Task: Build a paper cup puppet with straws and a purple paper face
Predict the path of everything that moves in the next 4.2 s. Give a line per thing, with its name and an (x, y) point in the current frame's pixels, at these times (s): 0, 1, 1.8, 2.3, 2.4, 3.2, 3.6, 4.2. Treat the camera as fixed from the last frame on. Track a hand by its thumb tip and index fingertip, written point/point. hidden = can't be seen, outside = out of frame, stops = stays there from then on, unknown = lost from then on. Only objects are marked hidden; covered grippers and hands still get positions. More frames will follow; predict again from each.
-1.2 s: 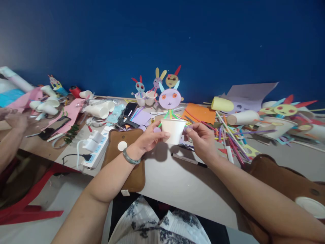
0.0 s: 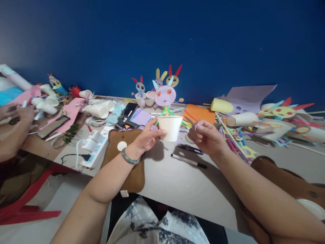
paper cup puppet with purple face: (169, 119) (167, 117) (167, 117) (168, 117) (168, 117) (167, 119) (171, 126) (172, 128)
small purple paper circle: (198, 126) (192, 134) (196, 135) (195, 125) (194, 124) (195, 122) (190, 123) (182, 129)
left hand: (169, 131)/(168, 117) (168, 131)/(165, 114) (169, 131)/(167, 115) (167, 131)/(165, 120) (167, 131)/(165, 120) (169, 130)/(166, 122) (172, 135)/(168, 129) (172, 137)/(165, 125)
right hand: (196, 126)/(198, 129) (192, 141)/(191, 145) (191, 134)/(194, 134) (191, 125)/(193, 129) (192, 123)/(192, 128) (193, 120)/(193, 124) (188, 123)/(188, 125) (180, 129)/(181, 132)

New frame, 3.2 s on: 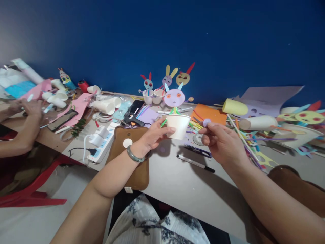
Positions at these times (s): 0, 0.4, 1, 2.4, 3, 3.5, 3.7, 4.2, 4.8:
paper cup puppet with purple face: (177, 119) (179, 126) (180, 128) (181, 130) (176, 130) stops
white marker pen with black end: (196, 163) (196, 163) (196, 163) (196, 163) (193, 154) (204, 148) (202, 146) (207, 148) (219, 159)
small purple paper circle: (207, 123) (201, 124) (192, 130) hidden hidden (178, 158) stops
left hand: (178, 130)/(175, 121) (181, 136)/(176, 128) (180, 137)/(173, 124) (178, 144)/(177, 145) (172, 154)/(173, 157) (187, 149)/(180, 155) (194, 154)/(188, 159) (195, 155)/(180, 161) (201, 161)/(177, 161)
right hand: (205, 121)/(205, 126) (199, 123)/(198, 126) (190, 130)/(190, 132) (196, 127)/(199, 137) (200, 159)/(201, 159) (196, 150)/(198, 149) (193, 147)/(193, 147) (201, 146)/(198, 148) (211, 157)/(208, 156)

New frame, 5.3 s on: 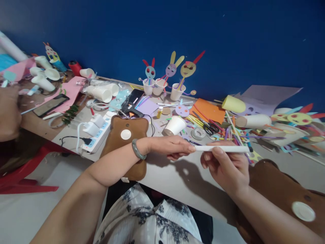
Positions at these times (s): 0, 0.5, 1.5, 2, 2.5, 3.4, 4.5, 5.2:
white marker pen with black end: (219, 149) (212, 144) (229, 154) (215, 145) (207, 147) (195, 150) hidden (186, 153)
black glue gun power cord: (68, 137) (68, 137) (68, 137) (68, 137) (68, 137) (68, 137) (110, 154) (82, 139)
left hand: (202, 150)/(180, 153) (192, 147)/(181, 142) (204, 154)/(184, 158) (194, 149)/(183, 144) (191, 138)/(178, 147) (176, 163)/(168, 166) (135, 163)/(135, 166) (108, 141)/(111, 143)
right hand: (212, 146)/(209, 147) (204, 139)/(206, 145) (214, 146)/(218, 154) (204, 138)/(206, 145) unknown

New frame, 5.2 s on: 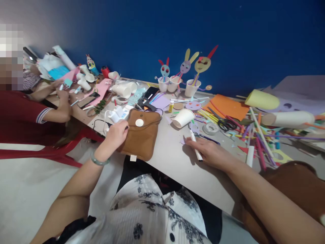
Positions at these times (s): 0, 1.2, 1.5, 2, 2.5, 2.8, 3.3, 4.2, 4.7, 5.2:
white marker pen with black end: (195, 144) (195, 143) (196, 144) (196, 144) (202, 143) (208, 139) (218, 138) (230, 136) (220, 143) (212, 141)
small purple paper circle: (183, 142) (183, 142) (183, 142) (183, 142) (183, 142) (184, 143) (188, 140) (195, 136) stops
black glue gun power cord: (108, 125) (112, 109) (114, 105) (114, 114) stops
right hand: (195, 152)/(184, 145) (194, 149)/(184, 144) (194, 150)/(184, 145) (195, 151)/(183, 144) (197, 151)/(187, 143) (201, 146)/(195, 140) (207, 134)/(203, 128) (213, 130)/(215, 131) (207, 137)/(208, 139) (201, 137)/(202, 137)

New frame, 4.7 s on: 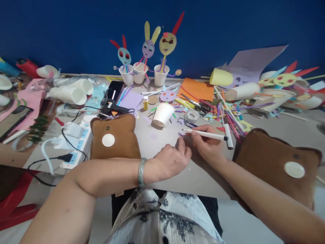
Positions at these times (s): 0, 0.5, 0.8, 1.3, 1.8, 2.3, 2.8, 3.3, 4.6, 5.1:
white marker pen with black end: (207, 135) (198, 134) (204, 137) (201, 137) (199, 136) (201, 136) stops
right hand: (192, 131)/(193, 132) (187, 133)/(187, 132) (189, 134)/(190, 134) (186, 134)/(189, 137) (185, 134)/(188, 137) (187, 134)/(190, 138) stops

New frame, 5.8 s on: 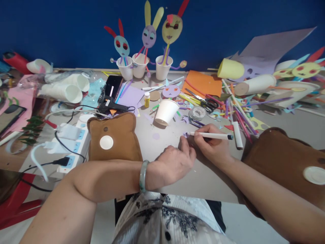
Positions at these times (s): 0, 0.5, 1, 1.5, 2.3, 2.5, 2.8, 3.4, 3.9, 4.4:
white marker pen with black end: (210, 136) (212, 136) (211, 136) (215, 135) (209, 142) (179, 133) (174, 133) (169, 136) stops
left hand: (185, 155)/(188, 143) (185, 155)/(189, 143) (184, 155)/(188, 144) (184, 155)/(188, 144) (181, 179)/(180, 174) (178, 177)/(180, 172) (177, 181)/(182, 179) (180, 187)/(185, 182) (179, 186)/(184, 182) (180, 198)/(181, 196)
right hand: (194, 132)/(198, 136) (195, 132)/(199, 136) (195, 133)/(198, 137) (197, 132)/(201, 136) (186, 139)/(190, 141) (164, 133)/(169, 135) (162, 131)/(165, 134) (157, 134)/(160, 137) stops

